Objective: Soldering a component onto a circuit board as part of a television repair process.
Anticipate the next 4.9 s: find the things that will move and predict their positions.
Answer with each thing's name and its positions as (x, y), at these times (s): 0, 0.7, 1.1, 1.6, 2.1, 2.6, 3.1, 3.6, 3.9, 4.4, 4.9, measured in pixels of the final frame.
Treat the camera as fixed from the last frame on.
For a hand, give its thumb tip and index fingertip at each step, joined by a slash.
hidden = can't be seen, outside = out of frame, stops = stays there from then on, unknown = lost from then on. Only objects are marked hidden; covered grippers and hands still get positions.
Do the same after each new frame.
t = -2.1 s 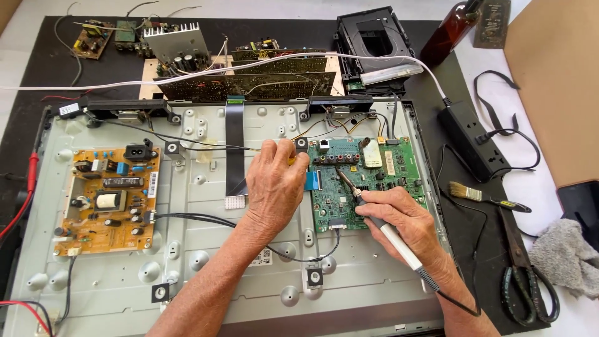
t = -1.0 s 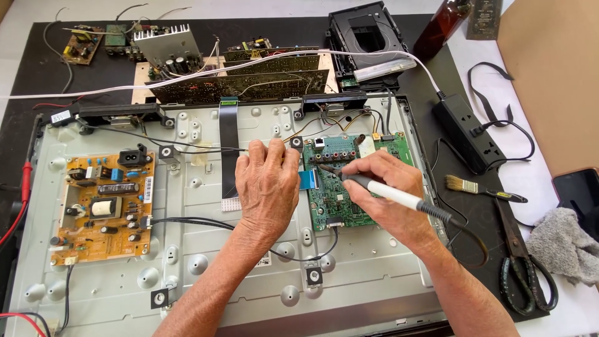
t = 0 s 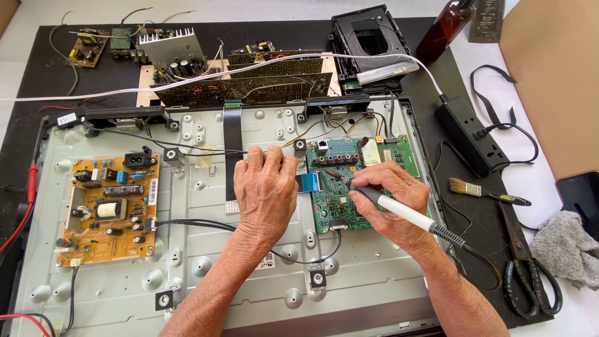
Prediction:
white and grey soldering iron: (389, 204) (379, 213) (373, 227) (373, 229) (372, 228) (373, 226) stops
left hand: (286, 175)/(287, 167) (287, 175)/(289, 167) (287, 173)/(289, 166) (291, 170)/(291, 164) (289, 172)/(291, 165) (284, 177)/(286, 168) (281, 183)/(283, 178) stops
right hand: (349, 188)/(354, 185) (342, 195)/(342, 192) (342, 207)/(339, 202) (343, 208)/(339, 204) (343, 205)/(340, 203) (344, 202)/(342, 200) stops

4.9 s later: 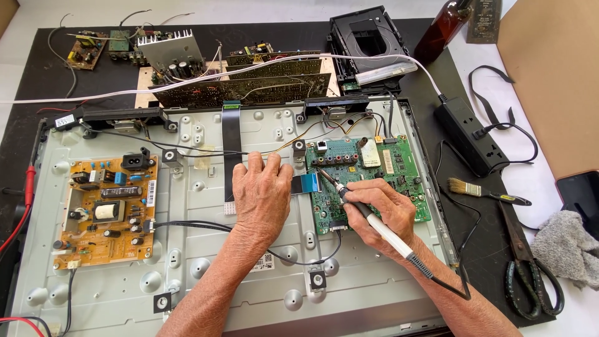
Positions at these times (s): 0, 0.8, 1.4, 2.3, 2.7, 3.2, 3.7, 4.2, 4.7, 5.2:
white and grey soldering iron: (377, 224) (379, 227) (376, 226) (376, 226) (376, 226) (377, 226) (376, 230) (375, 231) (374, 232) (372, 235)
left hand: (281, 182)/(281, 181) (280, 187)/(282, 181) (280, 184)/(282, 182) (281, 176)/(284, 177) (281, 175)/(286, 175) (281, 170)/(287, 173) (279, 172)/(285, 168) (292, 166)/(291, 166) (295, 162)/(293, 155) (291, 164)/(291, 163)

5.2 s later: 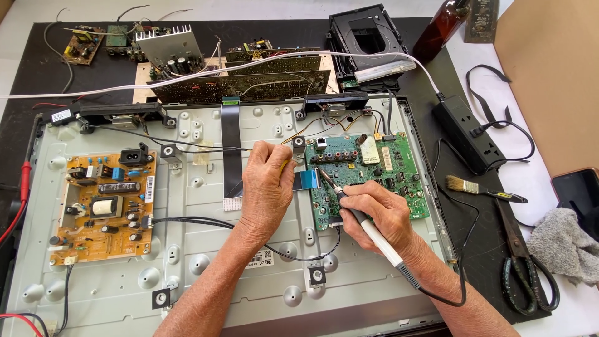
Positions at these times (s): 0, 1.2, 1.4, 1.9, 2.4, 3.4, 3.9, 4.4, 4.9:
white and grey soldering iron: (372, 231) (370, 232) (370, 231) (370, 231) (400, 221) (421, 209) (423, 220) (422, 220) (422, 225)
yellow solder wire spool: (284, 167) (298, 162) (300, 164) (302, 166) (306, 168) (303, 193) (307, 199) (315, 204) (319, 203)
left hand: (291, 161)/(291, 160) (302, 161)/(302, 143) (307, 166)/(302, 146) (313, 172)/(301, 147) (318, 179)/(307, 153) (318, 204)/(306, 179) (321, 212)/(312, 184) (326, 215)/(322, 192) (332, 214)/(323, 186)
right hand: (342, 205)/(342, 205) (341, 209)/(339, 208) (341, 210)/(340, 209) (342, 210)/(337, 209) (367, 208)/(360, 200) (373, 203)/(379, 196) (379, 210)/(383, 204) (378, 210)/(383, 203) (378, 211)/(383, 209)

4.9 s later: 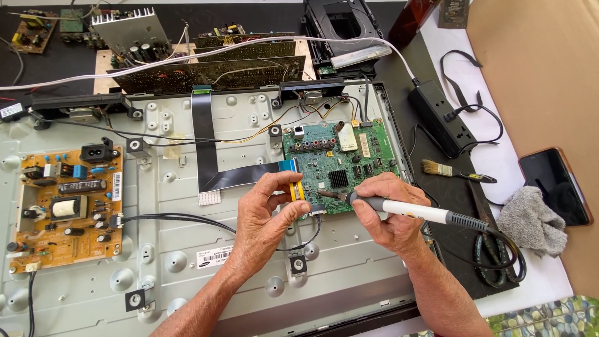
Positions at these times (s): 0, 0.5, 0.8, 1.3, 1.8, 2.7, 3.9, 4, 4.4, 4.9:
white and grey soldering iron: (399, 208) (397, 207) (398, 208) (397, 206) (396, 206) (397, 207) (392, 223) stops
yellow solder wire spool: (297, 192) (298, 193) (298, 192) (298, 191) (298, 191) (298, 190) (297, 193) (297, 197) (299, 209) (304, 216)
left hand: (310, 202)/(301, 174) (313, 203)/(303, 174) (312, 203)/(304, 176) (309, 203)/(304, 178) (308, 202)/(304, 178) (309, 202)/(304, 178) (309, 206)/(303, 184) (309, 211)/(304, 189) (310, 223)/(309, 202) (315, 231)/(316, 210)
right hand: (355, 196)/(361, 194) (352, 196)/(358, 195) (353, 197)/(357, 194) (353, 198)/(360, 192) (354, 199)/(360, 191) (354, 200)/(358, 191) (351, 211)/(355, 206) stops

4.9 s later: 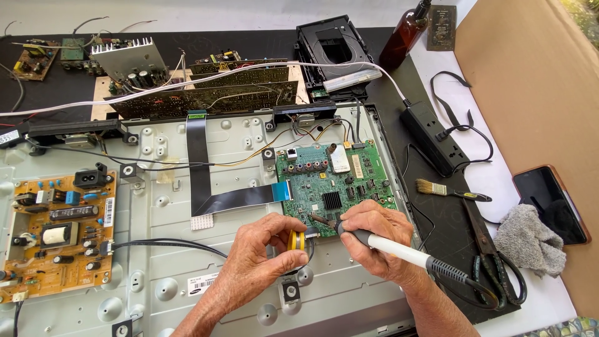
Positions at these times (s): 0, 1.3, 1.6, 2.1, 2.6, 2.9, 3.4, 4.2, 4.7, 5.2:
yellow solder wire spool: (296, 242) (288, 219) (289, 219) (288, 220) (283, 220) (284, 220) (286, 222) (286, 222) stops
left hand: (307, 257)/(308, 235) (300, 228)/(295, 203) (299, 227)/(296, 203) (298, 228)/(293, 204) (296, 229)/(291, 204) (296, 227)/(292, 204) (298, 229)/(295, 205) (298, 230)/(294, 205) (299, 229)/(294, 206) (301, 235)/(296, 209)

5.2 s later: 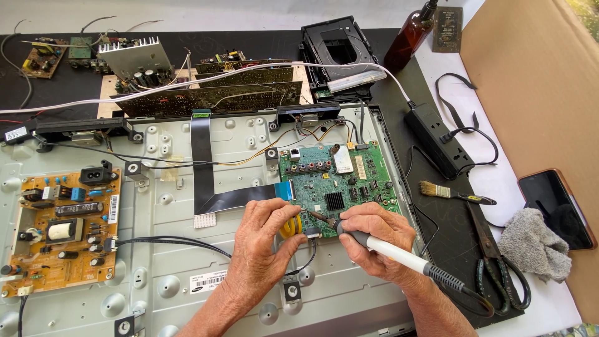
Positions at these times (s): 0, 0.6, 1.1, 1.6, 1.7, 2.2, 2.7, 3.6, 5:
white and grey soldering iron: (381, 246) (379, 250) (375, 264) (378, 262) (378, 262) (376, 263) (375, 267) (372, 280) (377, 273)
yellow solder wire spool: (291, 226) (292, 228) (291, 229) (293, 229) (293, 229) (293, 231) (293, 232) stops
left hand: (303, 235)/(298, 209) (304, 237)/(300, 211) (305, 238)/(298, 211) (305, 235)/(300, 211) (305, 235)/(300, 212) (305, 237)/(300, 213) (306, 238)/(300, 213) (309, 246)/(299, 220) (308, 243)/(299, 217)
right hand: (343, 234)/(346, 226) (341, 236)/(344, 229) (340, 242)/(344, 237) (341, 241)/(345, 235) (340, 242)/(344, 236) (340, 243)/(343, 237) (339, 246)/(341, 242) (337, 256)/(342, 253) (343, 247)/(344, 243)

